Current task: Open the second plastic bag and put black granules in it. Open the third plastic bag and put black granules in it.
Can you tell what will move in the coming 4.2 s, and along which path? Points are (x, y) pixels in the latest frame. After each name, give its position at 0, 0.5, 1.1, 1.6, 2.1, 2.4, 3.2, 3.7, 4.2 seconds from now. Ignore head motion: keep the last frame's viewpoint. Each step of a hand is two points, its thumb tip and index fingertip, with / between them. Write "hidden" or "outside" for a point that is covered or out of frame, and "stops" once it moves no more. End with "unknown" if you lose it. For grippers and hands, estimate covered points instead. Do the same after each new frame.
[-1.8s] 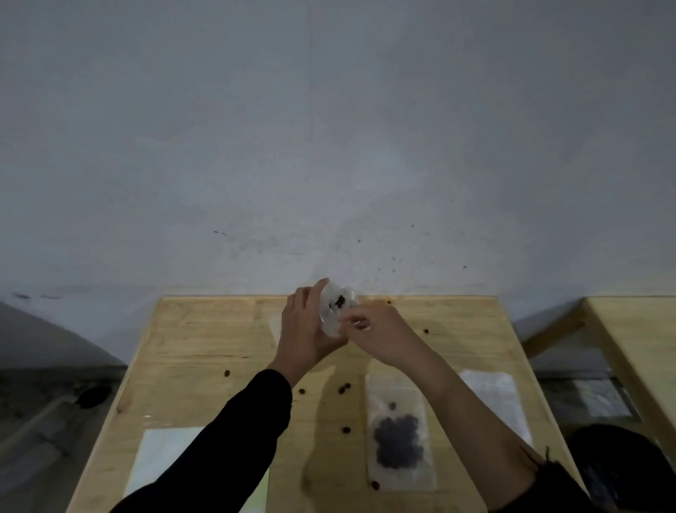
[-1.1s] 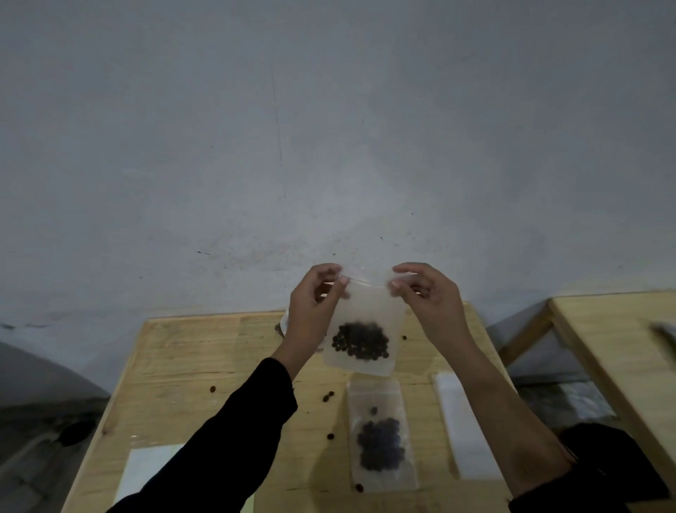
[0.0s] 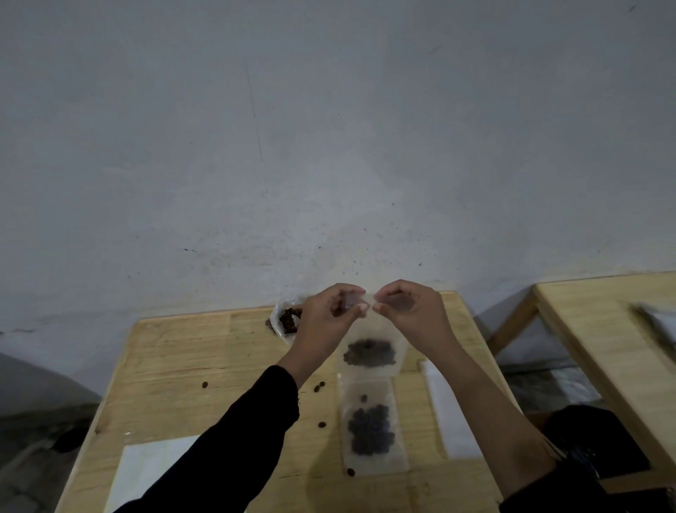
translucent zip plastic bag: (371, 335) (373, 332) (384, 422) (376, 411) (370, 415) stops
translucent zip plastic bag: (451, 415) (451, 415) (451, 415) (451, 415) (451, 415) (473, 395) (476, 398) (453, 355) (321, 299)
left hand: (367, 306)/(365, 292) (358, 302)/(360, 285) (359, 387)/(358, 374) (351, 378)/(351, 367) (384, 363)/(383, 352) (457, 414)/(443, 367) (466, 439)/(447, 375) (409, 331)/(416, 317) (331, 300)/(330, 281)
right hand: (373, 305)/(375, 298) (389, 304)/(395, 291) (388, 381)/(402, 366) (383, 386)/(384, 376) (426, 379)/(424, 370) (474, 404)/(482, 381) (484, 401)/(479, 383) (456, 345)/(446, 332) (323, 278)/(328, 278)

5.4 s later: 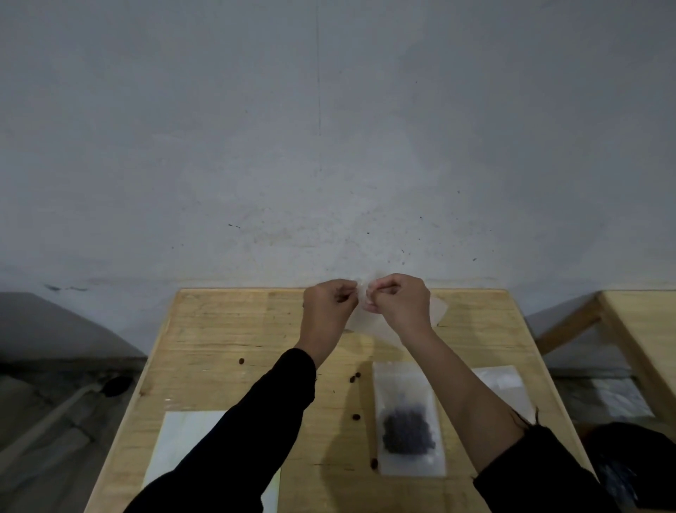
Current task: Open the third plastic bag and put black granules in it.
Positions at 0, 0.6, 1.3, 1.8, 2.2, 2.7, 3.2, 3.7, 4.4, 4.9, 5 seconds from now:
translucent zip plastic bag: (387, 316) (396, 314) (376, 303) (368, 302) (367, 317) (327, 311) (305, 317) (301, 316) (301, 318) (326, 311) (326, 309)
metal spoon: (357, 319) (357, 319) (357, 319) (357, 319) (357, 319) (357, 319) (351, 310) (362, 297) (348, 304) (358, 298) (357, 291)
left hand: (354, 295)/(356, 285) (361, 294)/(362, 284) (399, 337)/(378, 259) (394, 335)/(370, 262) (399, 334)/(377, 276) (353, 334)/(330, 280) (328, 337)/(304, 281) (321, 334)/(299, 280) (318, 335)/(297, 282) (333, 326)/(315, 277) (337, 318)/(318, 279)
right hand: (373, 299)/(370, 291) (375, 300)/(373, 299) (384, 302)/(382, 301) (393, 292)/(391, 286) (362, 308)/(368, 301) (370, 292)/(367, 293) (365, 316)/(365, 316) (388, 296)/(378, 296) (383, 308)/(372, 311) (397, 284)/(384, 298) (400, 281)/(384, 289)

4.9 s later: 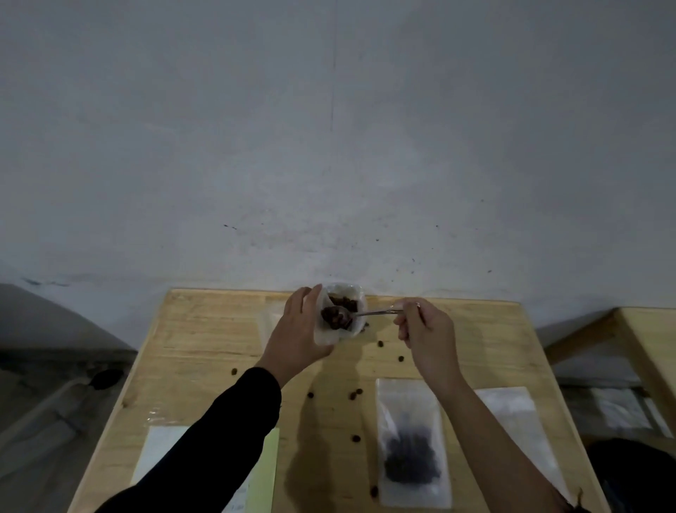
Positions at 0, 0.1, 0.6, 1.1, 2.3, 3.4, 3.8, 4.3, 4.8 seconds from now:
translucent zip plastic bag: (327, 322) (328, 320) (304, 327) (309, 333) (319, 340) (318, 338) (334, 333) (310, 329) (341, 318)
metal spoon: (364, 314) (364, 307) (361, 306) (350, 320) (373, 313) (374, 326) (366, 330) (359, 328) (361, 334)
left hand: (335, 340)/(317, 286) (340, 332)/(321, 288) (312, 347)/(303, 292) (318, 349)/(315, 299) (326, 359)/(322, 306) (325, 362)/(323, 309) (342, 353)/(335, 297) (322, 349)/(309, 295) (360, 342)/(337, 283)
right hand: (409, 301)/(393, 316) (413, 298)/(394, 306) (380, 311)/(377, 315) (374, 323)/(359, 329) (401, 319)/(391, 316) (413, 337)/(401, 342) (407, 322)/(401, 340) (387, 340)/(374, 340) (401, 333)/(395, 326)

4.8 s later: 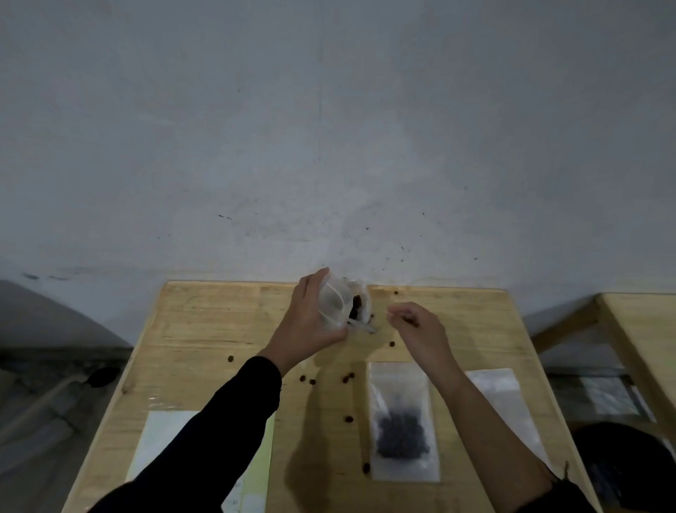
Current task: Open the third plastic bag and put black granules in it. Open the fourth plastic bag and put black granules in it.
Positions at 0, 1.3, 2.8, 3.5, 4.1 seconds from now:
translucent zip plastic bag: (334, 303) (436, 351) (405, 419) stops
translucent zip plastic bag: (509, 415) (509, 415) (509, 415) (500, 424) (529, 411)
left hand: (351, 324)/(329, 268) (436, 321)/(433, 313) (477, 396)/(476, 375) (499, 453)/(486, 395) (521, 410)/(502, 356)
right hand: (391, 315)/(385, 309) (448, 327)/(450, 315) (504, 393)/(506, 372) (516, 423)/(522, 400) (548, 393)/(538, 393)

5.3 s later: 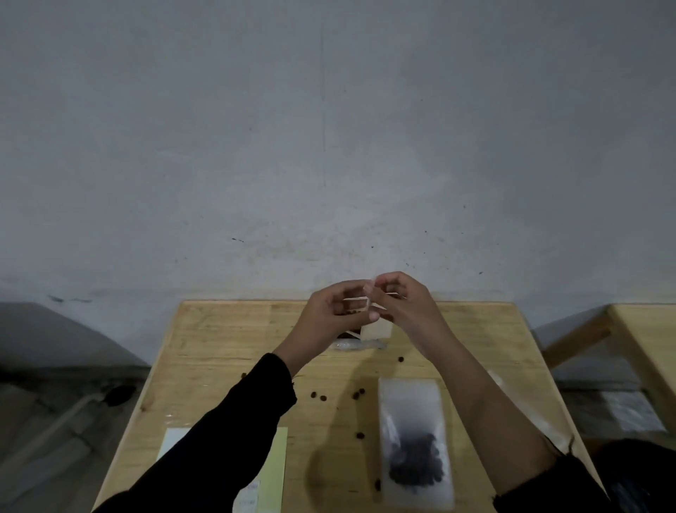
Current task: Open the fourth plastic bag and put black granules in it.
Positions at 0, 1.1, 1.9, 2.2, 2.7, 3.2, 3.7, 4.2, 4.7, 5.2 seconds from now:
translucent zip plastic bag: (374, 320) (375, 334) (368, 323) (374, 311) (372, 315) (360, 324) (314, 339) (325, 340) (324, 333) (329, 341)
metal spoon: (350, 332) (350, 332) (350, 332) (350, 332) (350, 332) (350, 332) (350, 332) (354, 326) (368, 308) (378, 332)
left hand: (376, 315)/(375, 285) (360, 307)/(364, 301) (393, 368)/(377, 270) (400, 351)/(383, 266) (387, 333)/(383, 285) (381, 347)/(379, 298) (329, 358)/(329, 317) (335, 359)/(331, 314) (336, 350)/(329, 304) (343, 358)/(331, 309)
right hand: (365, 287)/(370, 284) (372, 309)/(368, 308) (380, 304)/(378, 307) (390, 297)/(388, 294) (359, 326)/(377, 324) (344, 334)/(358, 306) (384, 340)/(392, 330) (371, 328)/(370, 328) (383, 302)/(375, 299) (395, 331)/(387, 326)

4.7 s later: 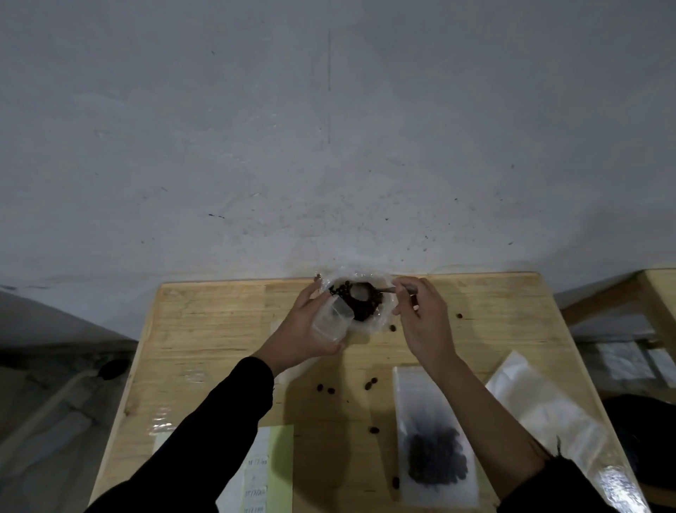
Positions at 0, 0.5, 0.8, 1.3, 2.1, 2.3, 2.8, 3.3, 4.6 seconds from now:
translucent zip plastic bag: (330, 322) (336, 330) (336, 329) (339, 331) (340, 337) (338, 336) (341, 330) (340, 338) (339, 330)
metal spoon: (380, 291) (391, 316) (386, 320) (403, 314) (378, 318) (377, 317) (387, 327) (390, 312) (407, 312)
left hand: (346, 343)/(334, 288) (355, 352)/(337, 294) (355, 352)/(335, 293) (362, 357)/(338, 296) (359, 366)/(338, 300) (356, 363)/(337, 300) (358, 355)/(332, 294) (359, 364)/(341, 299) (358, 354)/(334, 293)
right hand: (400, 286)/(390, 282) (413, 316)/(402, 311) (407, 323)/(398, 318) (437, 308)/(425, 307) (398, 319)/(392, 314) (407, 318)/(395, 315) (417, 312)/(405, 312) (410, 307)/(400, 303) (446, 308)/(434, 304)

